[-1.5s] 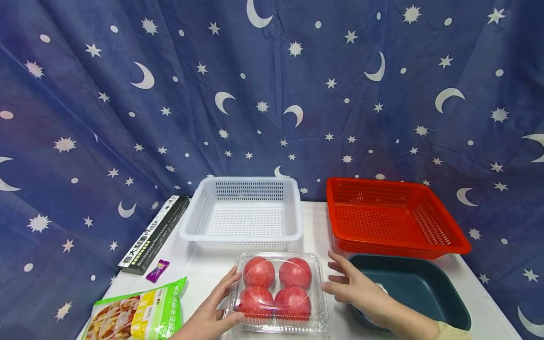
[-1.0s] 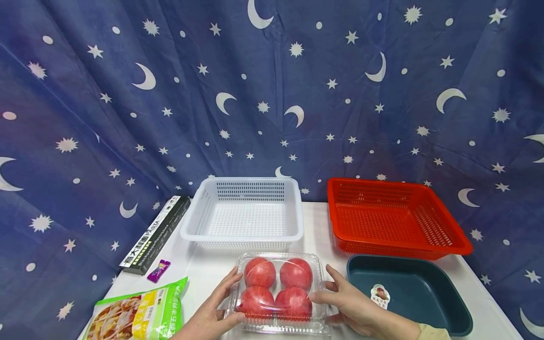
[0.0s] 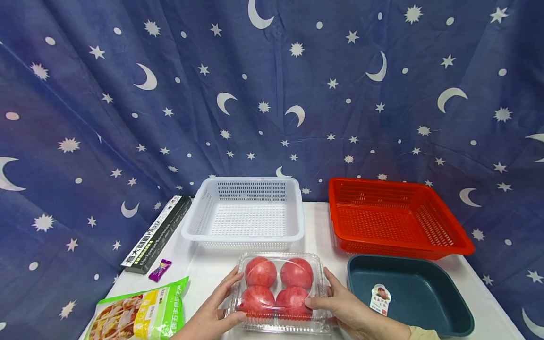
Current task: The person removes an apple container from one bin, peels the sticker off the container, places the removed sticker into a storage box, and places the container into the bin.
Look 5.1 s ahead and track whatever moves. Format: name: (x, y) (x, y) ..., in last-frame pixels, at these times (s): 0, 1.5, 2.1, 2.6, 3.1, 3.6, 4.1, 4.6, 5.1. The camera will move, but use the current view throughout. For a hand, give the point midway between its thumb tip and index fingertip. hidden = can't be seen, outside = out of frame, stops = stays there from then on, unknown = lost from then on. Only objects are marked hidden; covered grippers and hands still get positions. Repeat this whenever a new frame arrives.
clear plastic container of red apples: (278, 291) (276, 289) (276, 290) (280, 291) (280, 293) (283, 282) (285, 269) (285, 255) (282, 234)
left hand: (243, 291) (240, 290) (238, 289) (233, 283) (216, 258) (189, 226) (188, 224) (189, 233) (192, 235)
right hand: (314, 284) (311, 284) (313, 285) (317, 286) (320, 283) (325, 272) (326, 260) (324, 248) (321, 230)

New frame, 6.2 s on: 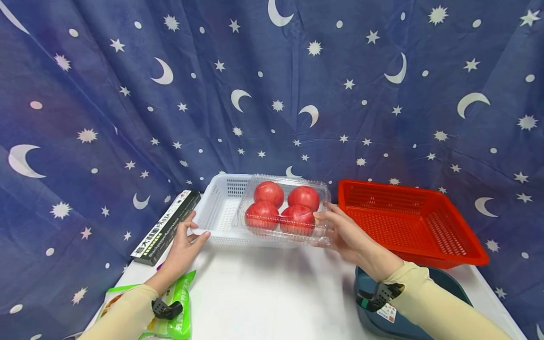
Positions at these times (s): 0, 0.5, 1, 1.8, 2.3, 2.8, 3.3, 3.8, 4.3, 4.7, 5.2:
clear plastic container of red apples: (283, 209) (277, 201) (267, 198) (256, 203) (254, 206) (252, 208) (253, 210) stops
right hand: (319, 207) (309, 199) (298, 195) (282, 196) (276, 199) (273, 201) (273, 202) (273, 204) (275, 208) (278, 211) (280, 210)

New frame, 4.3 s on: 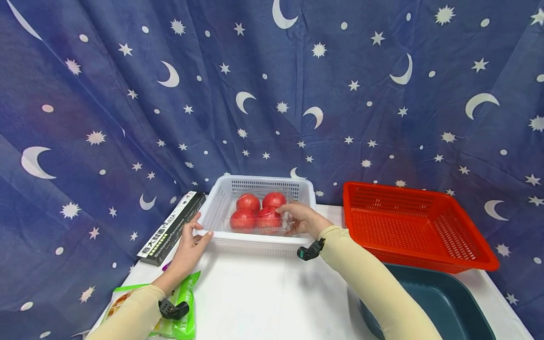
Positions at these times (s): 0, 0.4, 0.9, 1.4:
right hand: (279, 210) (282, 213) (284, 211) (289, 200)

